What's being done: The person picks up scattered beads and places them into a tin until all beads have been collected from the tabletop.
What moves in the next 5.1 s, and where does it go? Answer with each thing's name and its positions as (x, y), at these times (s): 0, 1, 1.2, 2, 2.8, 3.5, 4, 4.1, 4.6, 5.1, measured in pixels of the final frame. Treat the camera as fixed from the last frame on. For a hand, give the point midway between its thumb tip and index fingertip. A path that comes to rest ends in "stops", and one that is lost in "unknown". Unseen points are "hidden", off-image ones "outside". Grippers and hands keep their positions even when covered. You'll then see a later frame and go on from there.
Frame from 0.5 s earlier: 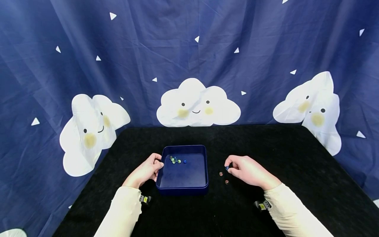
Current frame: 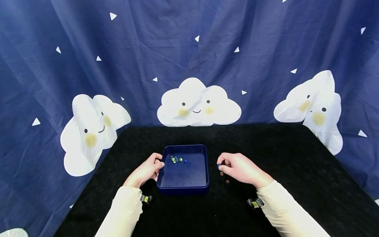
blue glass bead: (219, 165) (177, 155) stops
amber glass bead: (227, 181) (227, 181) (227, 181) (227, 181) (227, 181) (227, 178) (220, 170) (218, 168) (207, 166) (184, 163)
right hand: (219, 167) (204, 164) (206, 164) (217, 167) (228, 183) (227, 180) (220, 172) (219, 170) (207, 167) (206, 164)

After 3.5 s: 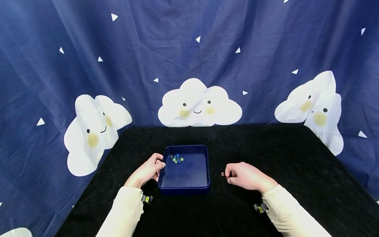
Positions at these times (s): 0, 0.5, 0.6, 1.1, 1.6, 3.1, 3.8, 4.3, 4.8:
amber glass bead: (227, 178) (221, 170) (218, 169) (208, 166) (185, 163) stops
right hand: (228, 181) (221, 172) (219, 170) (208, 167) (207, 164) (222, 178) (225, 180) (225, 176) (218, 169)

